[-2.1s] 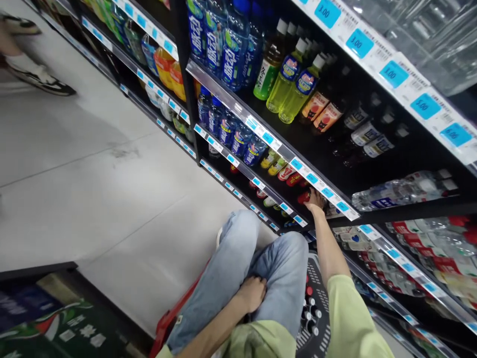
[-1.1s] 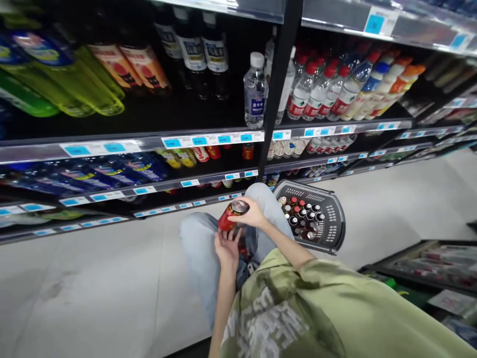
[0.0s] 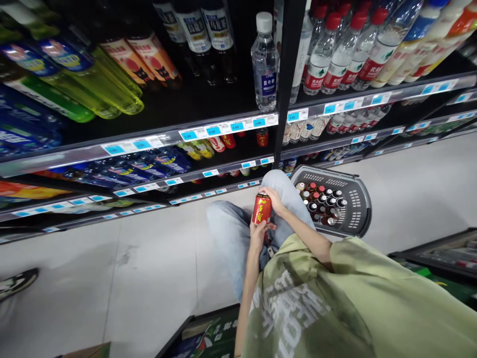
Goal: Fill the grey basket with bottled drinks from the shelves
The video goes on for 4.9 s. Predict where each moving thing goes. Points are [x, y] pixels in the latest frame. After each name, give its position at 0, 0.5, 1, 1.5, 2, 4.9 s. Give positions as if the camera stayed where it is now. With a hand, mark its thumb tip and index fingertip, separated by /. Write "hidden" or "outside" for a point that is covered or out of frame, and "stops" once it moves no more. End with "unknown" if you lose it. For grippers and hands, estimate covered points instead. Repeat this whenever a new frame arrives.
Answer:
red drink can: [261, 209] [265, 208] [262, 210] [263, 209] [263, 209] [332, 217]
left hand: [265, 219]/[264, 212] [262, 218]/[271, 215] [269, 217]/[253, 208] [264, 217]/[262, 215] [264, 216]/[259, 211] [272, 214]/[273, 221]
right hand: [263, 187]/[260, 195] [266, 187]/[261, 194] [263, 189]/[259, 195] [266, 187]/[261, 194] [268, 185]/[264, 194] [326, 223]/[330, 215]

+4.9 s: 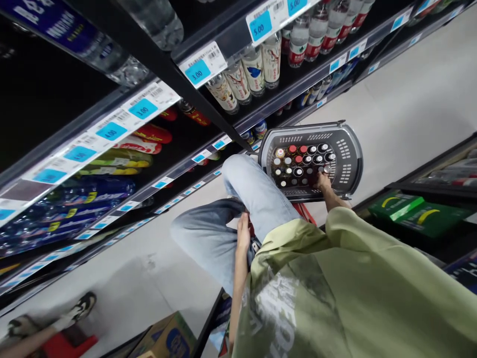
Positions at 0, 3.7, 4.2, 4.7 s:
clear water bottle with purple label: [78, 36] outside outside [180, 65]
left hand: [245, 213]/[252, 215] [256, 219]/[256, 221] [255, 221]/[255, 222] unknown

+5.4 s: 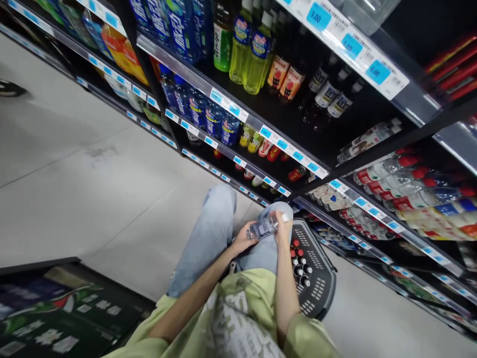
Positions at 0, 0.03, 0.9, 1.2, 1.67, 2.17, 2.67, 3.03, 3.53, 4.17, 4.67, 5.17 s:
clear water bottle with purple label: [266, 225] [266, 225] [271, 227] [269, 227] [270, 230] [268, 226] [268, 227] [266, 224] [264, 225] [289, 234] [320, 284] [305, 301]
left hand: [260, 241]/[258, 224] [260, 241]/[258, 224] [262, 238]/[258, 226] [262, 240]/[258, 227] [257, 228]/[259, 233] [260, 237]/[255, 225] [260, 231]/[260, 231] [261, 236]/[253, 221] [243, 218]/[250, 232] [261, 231]/[254, 247] [259, 238]/[252, 244] [257, 240]/[254, 246]
right hand: [276, 210]/[277, 214] [277, 210]/[277, 214] [291, 213]/[289, 221] [289, 212]/[287, 219] [290, 212]/[289, 221] [285, 211]/[286, 220] [287, 211]/[289, 219] [286, 210]/[286, 219] [280, 211]/[281, 216] [304, 239]/[304, 247] [336, 295]/[336, 305] [306, 301]/[307, 305]

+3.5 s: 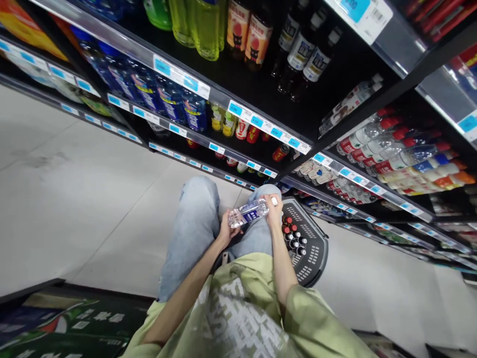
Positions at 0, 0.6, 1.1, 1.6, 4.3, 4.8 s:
clear water bottle with purple label: [250, 213] [270, 216] [306, 256] [295, 272] hidden [302, 268]
left hand: [229, 208]/[238, 222] [250, 218]/[245, 235] [250, 225]/[243, 232] [248, 227]/[246, 233] [239, 233]/[243, 237] [238, 232]/[241, 236]
right hand: [266, 196]/[268, 200] [294, 218]/[295, 225] [327, 260]/[328, 268] [303, 269]/[304, 272] unknown

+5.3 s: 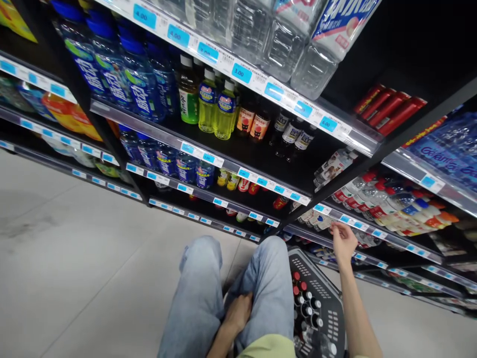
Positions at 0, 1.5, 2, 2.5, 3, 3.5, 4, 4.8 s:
red bottle with yellow lettering: [253, 189] hidden [266, 207] [259, 259] [257, 271] stops
left hand: [247, 304]/[252, 304] [248, 306]/[254, 306] [249, 304]/[253, 301] [249, 289]/[234, 266] [252, 298]/[245, 275] [253, 299]/[245, 276] [256, 298]/[249, 282] [254, 298]/[245, 277]

